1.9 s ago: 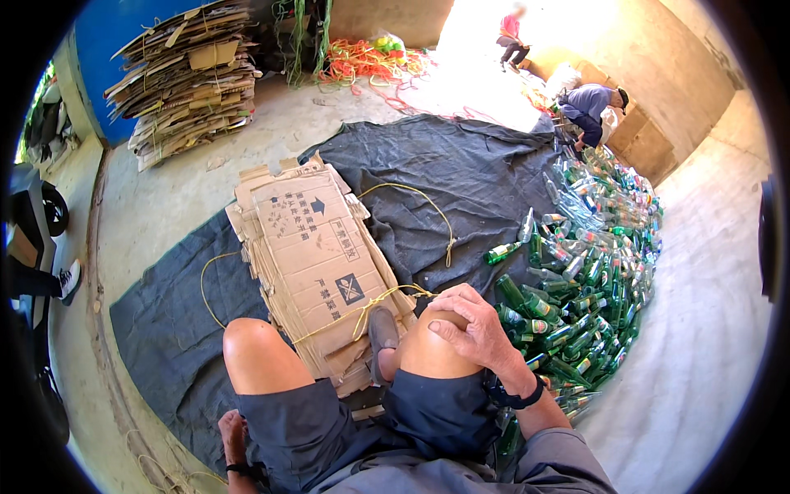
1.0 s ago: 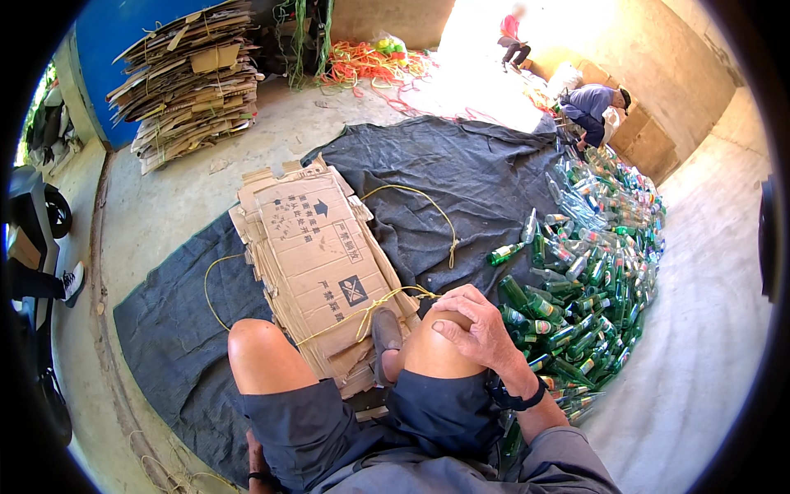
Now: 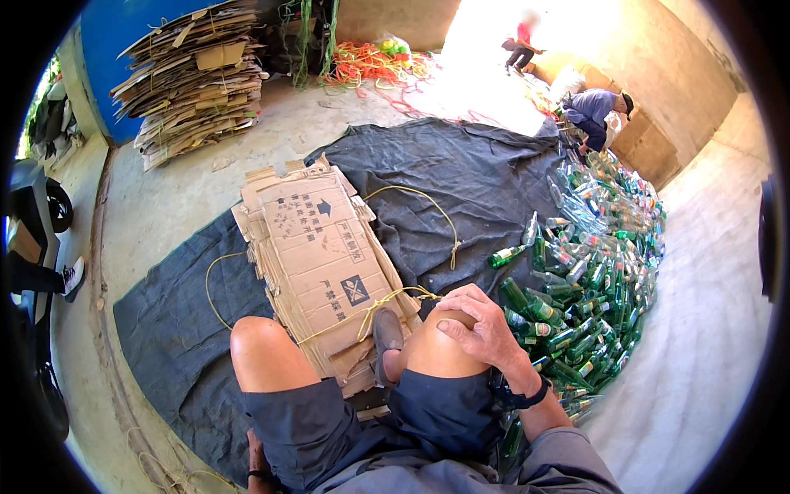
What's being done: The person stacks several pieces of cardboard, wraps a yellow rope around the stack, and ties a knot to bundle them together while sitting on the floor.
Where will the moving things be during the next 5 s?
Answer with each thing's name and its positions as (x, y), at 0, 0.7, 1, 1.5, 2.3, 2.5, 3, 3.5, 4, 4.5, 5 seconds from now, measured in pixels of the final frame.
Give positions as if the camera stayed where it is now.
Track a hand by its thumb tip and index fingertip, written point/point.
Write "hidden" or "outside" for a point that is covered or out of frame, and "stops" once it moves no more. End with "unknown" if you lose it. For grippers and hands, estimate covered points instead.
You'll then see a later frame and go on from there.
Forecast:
yellow twisted rope with knotted end: (425, 194) (425, 194) (425, 194) (425, 194) (425, 194) (425, 194) (425, 194) (425, 194) (425, 194) (425, 194) (209, 285)
left hand: (276, 408)/(280, 412) (279, 410)/(284, 413) (281, 412)/(286, 414) (278, 427)/(283, 428) (274, 438)/(278, 438) (277, 436)/(281, 437) (260, 449)/(263, 449) (261, 444)/(264, 445) (251, 424)/(256, 426) (237, 351)/(242, 353) (215, 305)/(220, 309)
right hand: (442, 326)/(445, 308) (446, 326)/(448, 306) (446, 327)/(448, 308) (449, 323)/(447, 306) (462, 322)/(432, 332) (468, 329)/(437, 338) (438, 333)/(407, 341) (384, 297)/(359, 311) (380, 291)/(361, 307) (377, 264)/(370, 274) (371, 232)/(374, 237)

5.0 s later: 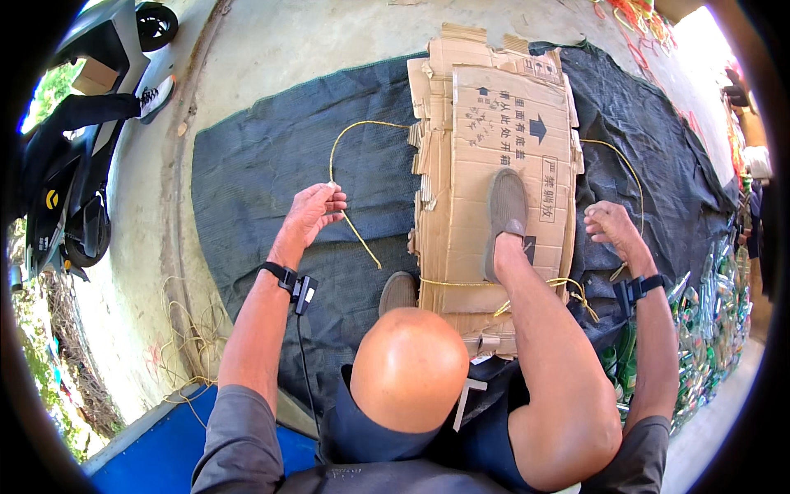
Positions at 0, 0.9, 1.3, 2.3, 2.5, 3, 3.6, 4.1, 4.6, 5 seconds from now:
yellow twisted rope with knotted end: (336, 143) (336, 142) (336, 142) (336, 142) (336, 142) (336, 142) (336, 142) (336, 142) (608, 129) (600, 115)
left hand: (336, 187)/(342, 192) (202, 214)/(205, 218) (242, 416)/(245, 409) (281, 435)/(286, 430) (273, 434)/(278, 432) (276, 402)/(282, 401) (401, 144)/(394, 153) (374, 130)/(376, 139) (375, 139)/(370, 152) (379, 123)/(378, 124)
right hand: (592, 210)/(588, 215) (604, 224)/(604, 226) (583, 295)/(581, 295) (581, 272)/(580, 272) (579, 263)/(578, 265) (590, 248)/(588, 250) (593, 151)/(596, 149) (592, 135)/(593, 143) (587, 121)/(584, 124) (582, 116)/(577, 123)

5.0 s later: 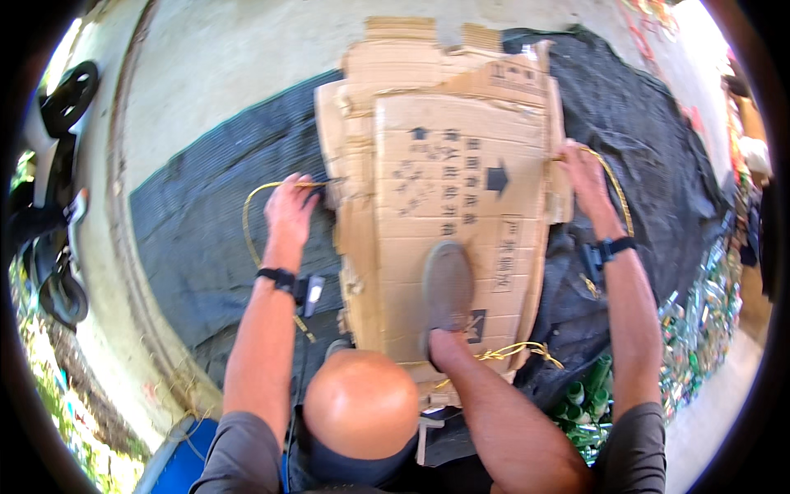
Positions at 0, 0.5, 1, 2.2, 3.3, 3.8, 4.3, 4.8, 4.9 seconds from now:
yellow twisted rope with knotted end: (592, 154) (598, 153) (531, 133) (430, 169) (432, 162) (433, 151) (457, 158) stops
left hand: (293, 178)/(295, 175) (307, 141)/(324, 160) (412, 143)/(404, 162) (454, 172)/(450, 193) (438, 180)/(443, 176) (448, 168)/(442, 160) (457, 183)/(464, 189) (454, 181)/(460, 187) (452, 181)/(457, 185)
right hand: (567, 143)/(558, 151) (559, 115)/(548, 135) (470, 140)/(472, 167) (457, 190)/(473, 180) (460, 162)/(463, 160) (451, 135)/(450, 122) (518, 164)/(508, 164) (557, 200)/(559, 200) (554, 207)/(556, 208)

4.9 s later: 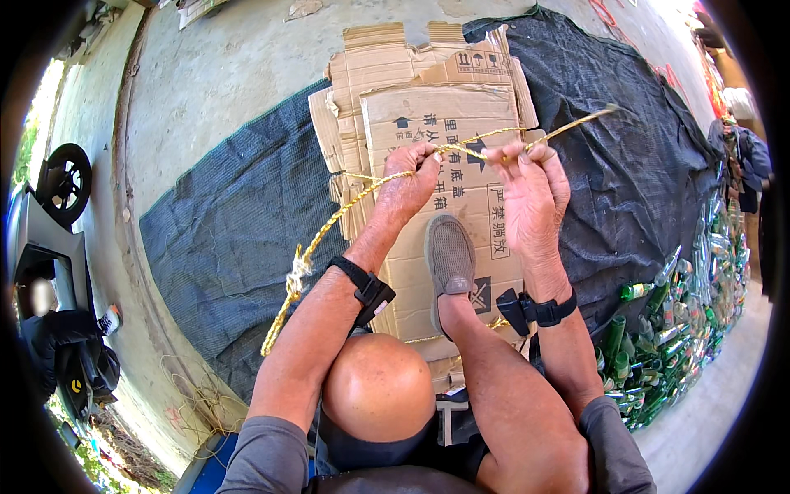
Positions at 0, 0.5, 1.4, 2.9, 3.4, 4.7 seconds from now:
yellow twisted rope with knotted end: (448, 147) (447, 156) (457, 171) (462, 185) (466, 155) (446, 148)
left hand: (439, 157)/(444, 161) (443, 159)/(448, 159) (451, 179)/(455, 177) (450, 191)/(454, 182) (439, 163)/(449, 155) (359, 137)/(371, 143)
right hand: (527, 159)/(529, 158) (463, 194)/(460, 193) (475, 122)/(491, 139) (501, 147)/(510, 146) (528, 96)/(528, 109) (532, 99)/(534, 111)

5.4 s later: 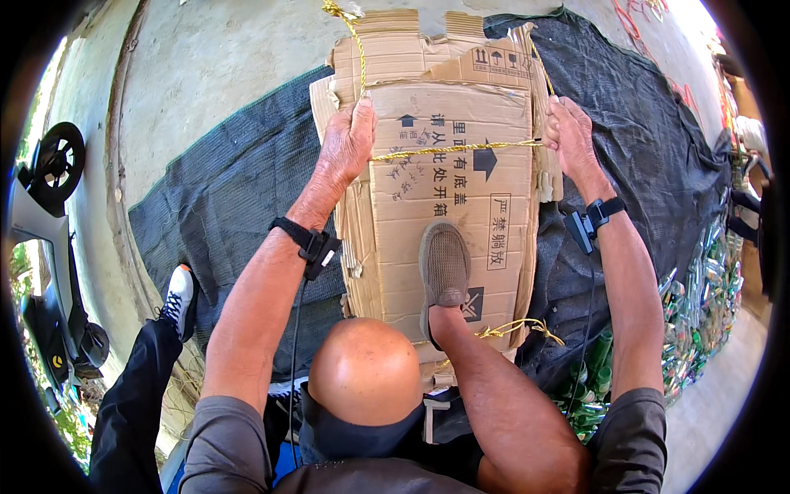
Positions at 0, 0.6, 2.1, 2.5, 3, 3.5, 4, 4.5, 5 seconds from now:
yellow twisted rope with knotted end: (452, 149) (451, 149) (469, 141) (466, 138) (481, 136) (475, 140) (470, 138) (471, 141) (469, 158)
left hand: (368, 100)/(373, 128) (347, 104)/(355, 128) (470, 140)/(461, 144) (478, 144)/(480, 132) (480, 125)/(470, 144) (477, 128)/(468, 140) (456, 140)/(450, 113) (461, 142)/(461, 139) (468, 155)/(462, 166)
right hand: (554, 99)/(555, 114) (546, 106)/(547, 120) (486, 77)/(483, 111) (427, 89)/(429, 107) (483, 144)/(478, 133) (475, 141)/(478, 139) (478, 143)/(489, 150) (483, 146)/(490, 153) (480, 147)/(484, 156)

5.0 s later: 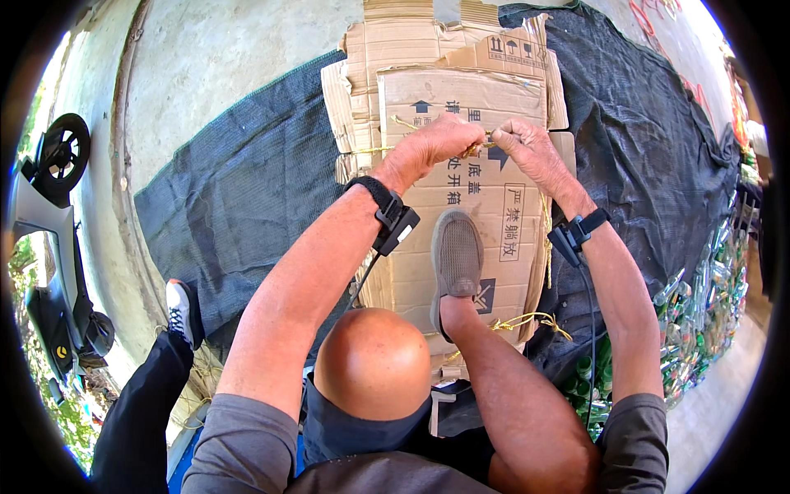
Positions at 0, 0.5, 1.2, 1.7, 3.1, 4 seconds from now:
yellow twisted rope with knotted end: (484, 146) (481, 142) (485, 147) (489, 148) (479, 152) (468, 157)
left hand: (483, 142)/(476, 154) (472, 149)/(463, 149) (474, 155)/(475, 141) (470, 158)/(480, 147) (472, 174)/(457, 180) (420, 196)/(409, 203)
right hand: (495, 135)/(499, 144) (495, 140)/(498, 152) (493, 147)/(499, 156) (493, 148)/(497, 158) (494, 152)/(496, 157) (516, 130)/(519, 134)

